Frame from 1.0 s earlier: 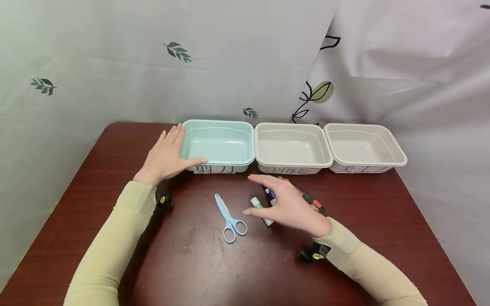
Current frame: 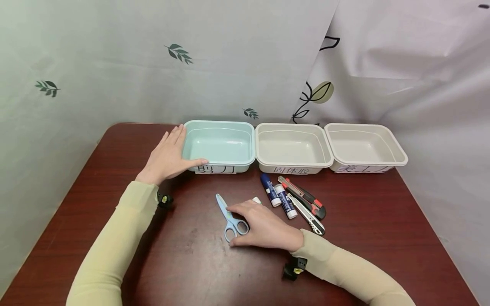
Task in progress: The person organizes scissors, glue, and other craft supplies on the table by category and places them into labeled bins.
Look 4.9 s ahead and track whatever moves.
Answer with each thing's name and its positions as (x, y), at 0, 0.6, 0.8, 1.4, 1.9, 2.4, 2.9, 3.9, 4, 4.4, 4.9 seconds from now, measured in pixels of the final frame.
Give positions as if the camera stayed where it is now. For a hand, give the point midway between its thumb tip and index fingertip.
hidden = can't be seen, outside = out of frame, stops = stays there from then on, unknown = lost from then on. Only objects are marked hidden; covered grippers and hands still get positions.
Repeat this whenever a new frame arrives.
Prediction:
light blue scissors: (230, 219) (229, 216) (229, 216) (231, 219) (233, 206) (244, 179) (238, 148) (221, 124) (219, 127) (217, 135) (217, 149)
right hand: (224, 228) (232, 224) (233, 224) (238, 233) (238, 220) (246, 190) (242, 157) (223, 132) (220, 134) (218, 141) (217, 133)

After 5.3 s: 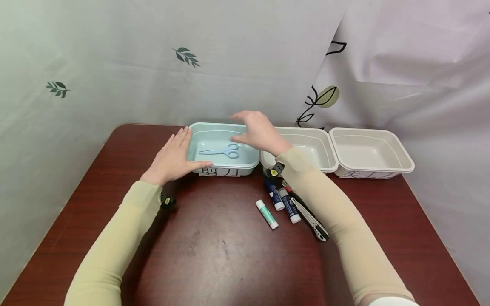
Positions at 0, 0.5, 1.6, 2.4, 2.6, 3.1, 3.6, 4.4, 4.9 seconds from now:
green and white glue stick: (266, 214) (266, 214) (266, 214) (266, 214) (266, 214) (268, 214) (269, 212) (276, 185) (282, 169)
right hand: (226, 127) (240, 124) (264, 165) (265, 205) (264, 211) (263, 216) (263, 213) (270, 186) (276, 170)

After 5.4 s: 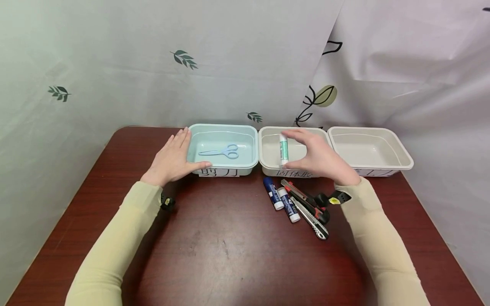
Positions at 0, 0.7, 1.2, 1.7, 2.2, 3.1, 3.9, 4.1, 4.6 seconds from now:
green and white glue stick: (284, 150) (280, 138) (268, 156) stops
right hand: (280, 149) (275, 137) (276, 139) (278, 144) (275, 152) (271, 181) (268, 196) stops

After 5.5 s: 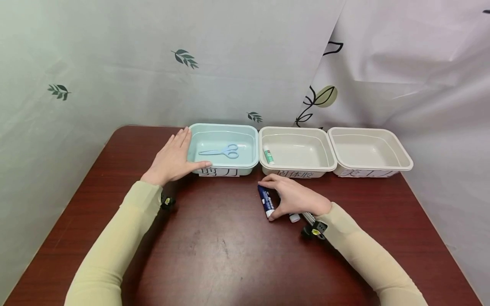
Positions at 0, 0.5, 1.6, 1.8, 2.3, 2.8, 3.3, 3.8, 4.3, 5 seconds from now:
blue glue stick with blue cap: (266, 201) hidden (278, 178) (283, 168) (286, 149) (285, 141) (287, 155) stops

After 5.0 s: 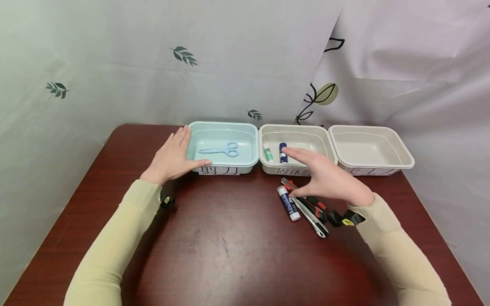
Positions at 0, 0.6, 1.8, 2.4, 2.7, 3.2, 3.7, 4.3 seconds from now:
blue glue stick with white cap: (289, 203) (289, 203) (288, 203) (289, 203) (289, 203) (287, 201) (286, 197) (288, 190)
right hand: (284, 173) (280, 194) (281, 205) (282, 204) (281, 204) (280, 202) (279, 198) (281, 191)

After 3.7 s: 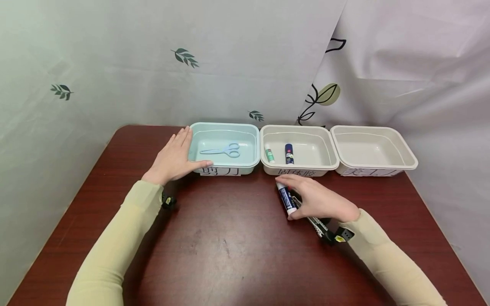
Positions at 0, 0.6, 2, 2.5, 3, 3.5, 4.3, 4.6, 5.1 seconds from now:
blue glue stick with white cap: (286, 198) (288, 191) (306, 163) (314, 150) (315, 140) (313, 136) (304, 154) stops
right hand: (280, 199) (282, 191) (302, 163) (310, 149) (311, 139) (309, 135) (311, 137) stops

